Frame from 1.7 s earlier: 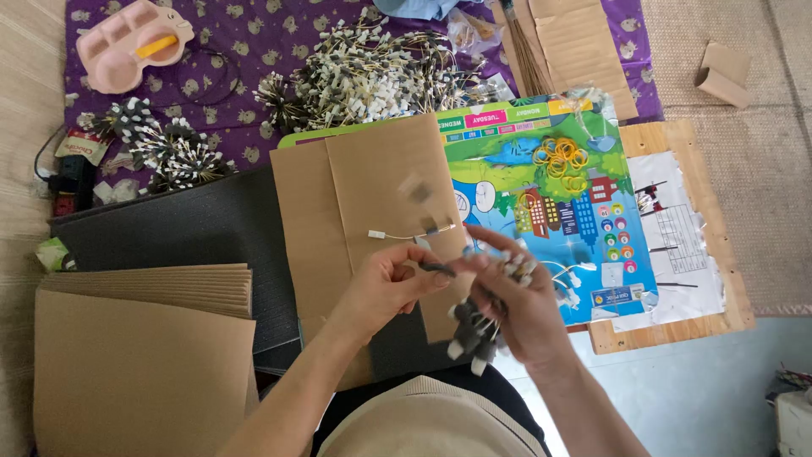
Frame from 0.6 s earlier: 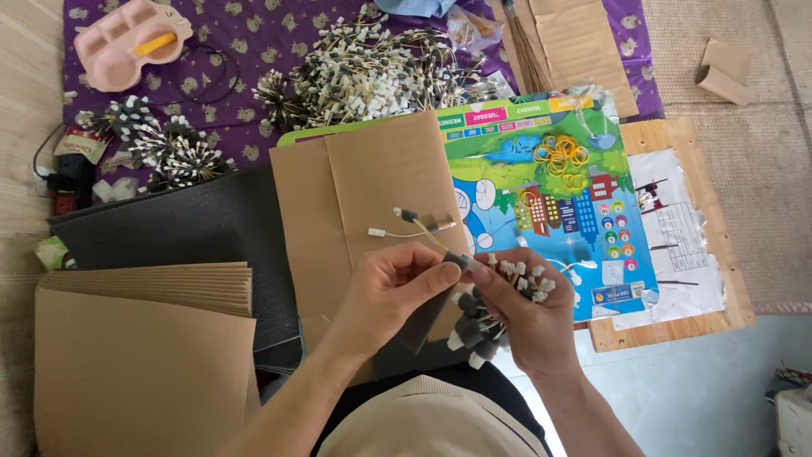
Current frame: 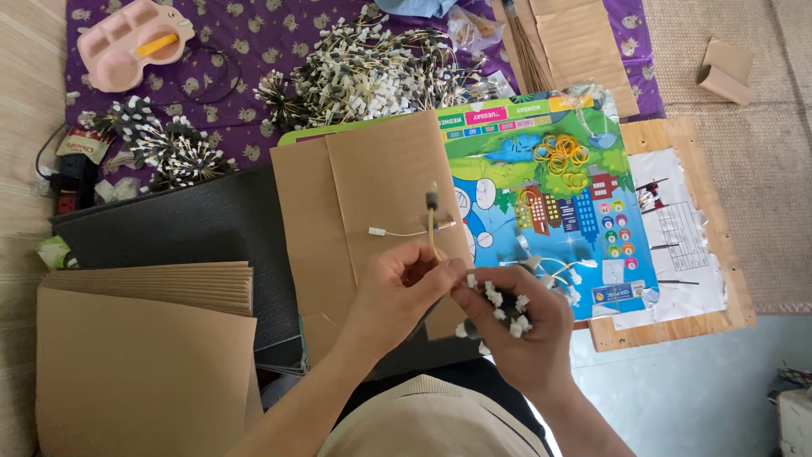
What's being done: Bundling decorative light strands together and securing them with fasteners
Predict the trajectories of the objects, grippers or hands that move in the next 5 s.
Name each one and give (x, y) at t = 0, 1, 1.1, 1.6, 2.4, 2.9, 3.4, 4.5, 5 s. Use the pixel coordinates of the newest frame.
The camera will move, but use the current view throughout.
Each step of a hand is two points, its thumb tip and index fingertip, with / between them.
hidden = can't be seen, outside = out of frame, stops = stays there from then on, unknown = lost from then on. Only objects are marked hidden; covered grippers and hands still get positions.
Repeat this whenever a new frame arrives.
bundle of foam-wrapped wires with white connectors: (497, 312) (508, 348) (507, 344) (515, 316) (506, 330) (508, 331) (500, 333) (512, 316) (479, 337)
yellow wire with white connectors: (431, 228) (394, 302) (395, 303) (439, 240) (408, 263) (395, 280) (376, 306) hidden hidden
yellow wire with white connectors: (410, 234) (410, 234) (410, 234) (410, 234) (410, 234) (410, 234) (410, 234) (441, 235) (449, 258)
dark gray foam strip: (431, 294) (439, 283) (444, 291) (471, 294) (454, 277) (455, 285) (441, 298) hidden hidden
left hand: (462, 263)/(447, 288) (422, 251)/(443, 218) (430, 267)/(452, 233) (454, 337)/(462, 341) (454, 314)/(458, 237) (461, 315)/(467, 260) (452, 311)/(450, 291) (449, 238)/(444, 237) (411, 310)/(417, 283)
right hand: (458, 295)/(468, 285) (468, 328)/(476, 315) (464, 324)/(476, 319) (500, 276)/(515, 276) (473, 303)/(479, 290) (479, 289)/(479, 294) (470, 284)/(465, 298) (483, 271)/(479, 261) (448, 289)/(447, 294)

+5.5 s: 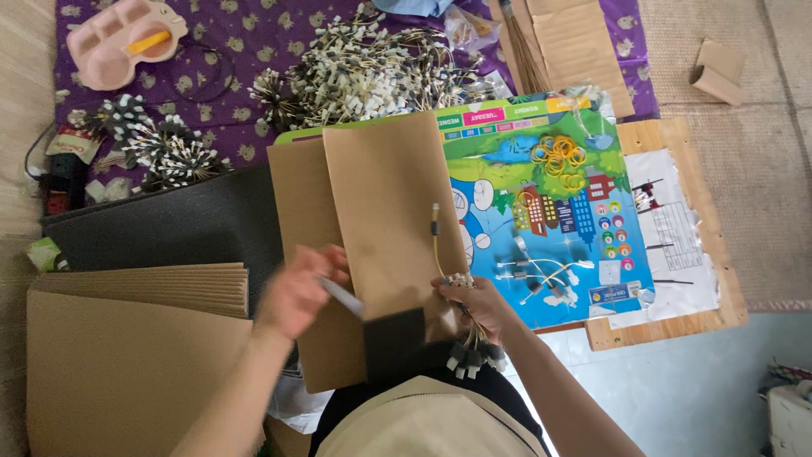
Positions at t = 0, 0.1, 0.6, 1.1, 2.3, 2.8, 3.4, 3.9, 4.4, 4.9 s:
bundle of foam-wrapped wires with white connectors: (471, 330) (473, 332) (480, 318) (483, 315) (484, 342) (494, 323) (493, 324) (494, 331) (490, 331) (514, 315)
yellow wire with white connectors: (436, 251) (432, 253) (419, 233) (410, 232) (370, 322) (406, 258) (389, 263) (383, 282) (368, 293) hidden
dark gray foam strip: (343, 297) (315, 265) (435, 277) (430, 294) (419, 303) (447, 289) (446, 272) (443, 289) (429, 308) hidden
left hand: (307, 253)/(322, 272) (267, 241)/(290, 252) (440, 285)/(418, 250) (439, 271)/(403, 268) (411, 264)/(402, 280) (440, 306)/(440, 316) (446, 308)/(449, 240) (446, 317)/(449, 268) (450, 309)/(449, 317) (415, 319)/(415, 293)
right hand: (437, 286)/(441, 290) (438, 285)/(439, 291) (467, 270)/(465, 265) (465, 274)/(468, 273) (442, 330)/(442, 323) (460, 285)/(479, 300) (462, 302)/(473, 288) (467, 288)/(465, 294) (471, 280)/(474, 297) (483, 291)/(489, 294)

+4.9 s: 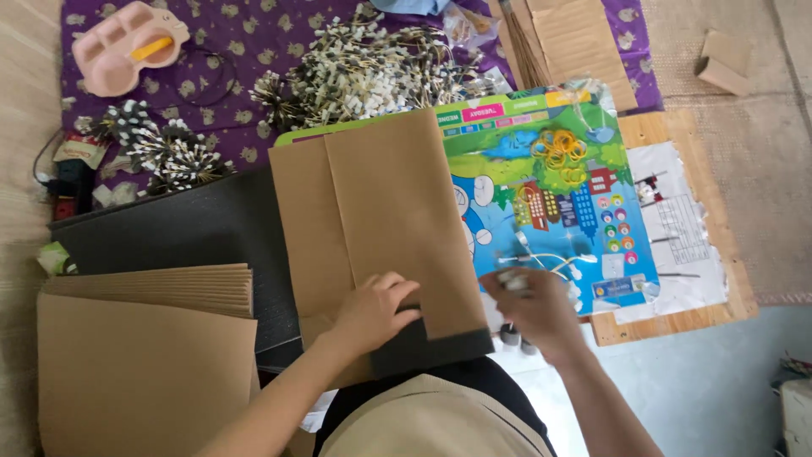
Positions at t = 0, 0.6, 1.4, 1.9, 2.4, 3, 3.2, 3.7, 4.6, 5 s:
bundle of foam-wrapped wires with white connectors: (514, 308) (490, 317) (615, 286) (510, 304) (507, 309) (506, 312) (499, 318) (510, 317) (511, 329) (507, 317)
yellow wire with white connectors: hidden hidden hidden hidden (439, 244) (439, 248) (436, 249) (438, 239) (415, 316) (429, 246)
dark gray foam strip: hidden (364, 308) (356, 290) (444, 303) (447, 305) (445, 306) (432, 319) (448, 288) (461, 297) (467, 271)
left hand: (415, 316)/(416, 289) (359, 306)/(370, 293) (356, 278)/(358, 230) (470, 278)/(450, 263) (466, 269)/(449, 261) (464, 271)/(445, 264) (464, 261)/(430, 280) (418, 276)/(448, 318) (449, 321)/(461, 286) (456, 307)/(472, 296)
right hand: (483, 285)/(489, 288) (450, 329)/(434, 284) (585, 258)/(589, 248) (488, 267)/(498, 248) (481, 282)/(498, 273) (476, 287)/(492, 281) (458, 307)/(466, 291) (485, 291)/(498, 269) (474, 297)/(493, 302) (492, 281)/(522, 286)

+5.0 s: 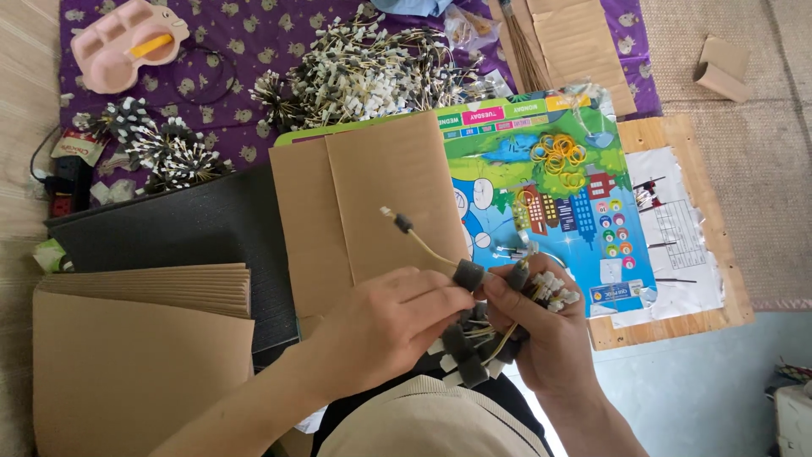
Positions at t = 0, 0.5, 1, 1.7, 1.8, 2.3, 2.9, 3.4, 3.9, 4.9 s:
bundle of foam-wrapped wires with white connectors: (507, 322) (506, 325) (505, 328) (496, 321) (491, 326) (481, 332) (471, 317) (483, 305) (483, 313) (466, 343)
yellow wire with white connectors: (430, 250) (409, 268) (400, 286) (460, 303) hidden hidden hidden hidden hidden hidden
dark gray foam strip: (468, 277) (462, 282) (458, 294) hidden hidden hidden hidden hidden hidden hidden
left hand: (457, 312)/(473, 301) (457, 321)/(466, 251) (457, 320)/(450, 249) (474, 337)/(441, 362) (472, 332)/(460, 357) (469, 261)/(469, 274) (473, 255)/(473, 261) (490, 316)/(489, 249) (492, 325)/(491, 344) (418, 330)/(407, 327)
right hand: (492, 287)/(523, 292) (477, 309)/(488, 299) (479, 294)/(481, 294) (474, 285)/(460, 264) (466, 295)/(454, 281) (461, 299)/(462, 307) (483, 252)/(457, 249) (462, 260)/(468, 260) (511, 277)/(472, 227) (459, 343)/(446, 299)

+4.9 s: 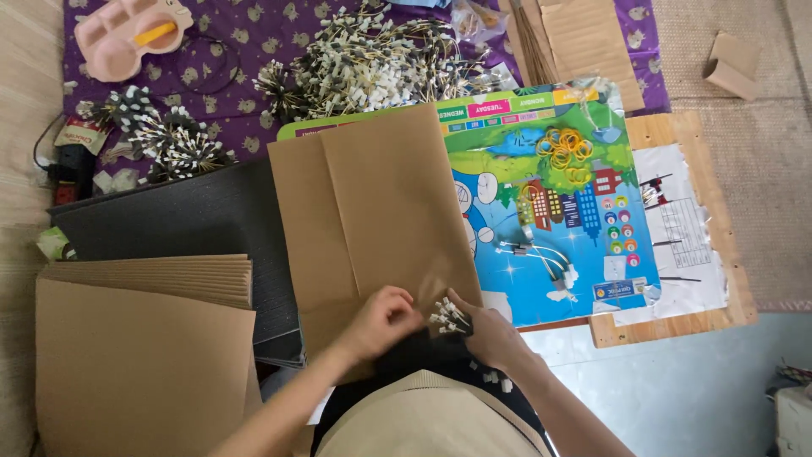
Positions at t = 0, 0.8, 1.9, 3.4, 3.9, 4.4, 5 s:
bundle of foam-wrapped wires with white connectors: (467, 335) (582, 284) (517, 313) (508, 347) (499, 338) (513, 325) (517, 324)
yellow wire with white connectors: hidden hidden (432, 250) (389, 332) (398, 324) (403, 297) (408, 262)
dark gray foam strip: hidden (368, 282) (434, 310) (428, 319) (433, 315) (456, 284) (453, 298)
left hand: (418, 321)/(408, 318) (369, 267)/(373, 240) (460, 277)/(455, 273) (415, 276)/(439, 269) (443, 304)/(460, 243) (454, 331)/(447, 312) (448, 320)/(460, 290)
right hand: (460, 335)/(447, 292) (564, 271)/(576, 273) (475, 284)/(479, 278) (468, 342)/(468, 330) (452, 335)/(463, 326) (473, 291)/(470, 287) (475, 297)/(480, 286)

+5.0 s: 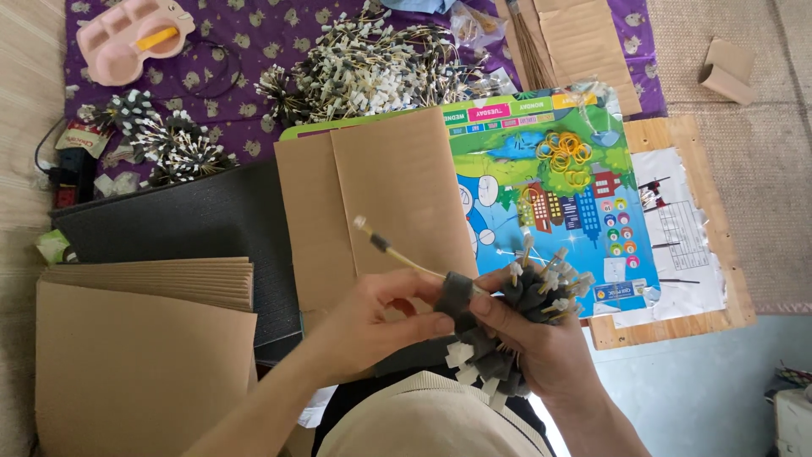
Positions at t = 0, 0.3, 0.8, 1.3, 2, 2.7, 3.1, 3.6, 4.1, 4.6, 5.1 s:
bundle of foam-wrapped wires with white connectors: (518, 325) (512, 328) (513, 326) (512, 326) (496, 334) (481, 330) (475, 322) (599, 305) (588, 294) (557, 284) (523, 311)
yellow wire with white connectors: (410, 264) (416, 259) (402, 284) (396, 306) (463, 306) hidden hidden hidden hidden hidden hidden
dark gray foam strip: hidden hidden hidden hidden hidden hidden (352, 328) (349, 291) (368, 310) (442, 351) (438, 309)
left hand: (450, 321)/(461, 292) (456, 299)/(458, 290) (447, 302)/(457, 244) (462, 325)/(468, 277) (472, 325)/(453, 360) (418, 349)/(424, 334) (340, 293)/(336, 306) (351, 285)/(351, 249) (379, 290)/(380, 276) (465, 328)/(470, 322) (460, 279)/(464, 273)
right hand: (477, 299)/(481, 288) (478, 306)/(484, 297) (470, 314)/(480, 296) (475, 300)/(480, 306) (471, 316)/(448, 261) (461, 329)/(467, 328) (453, 312)/(452, 313) (576, 284)/(592, 290) (564, 276)/(577, 278) (533, 254)/(531, 248) (496, 284)/(489, 273)

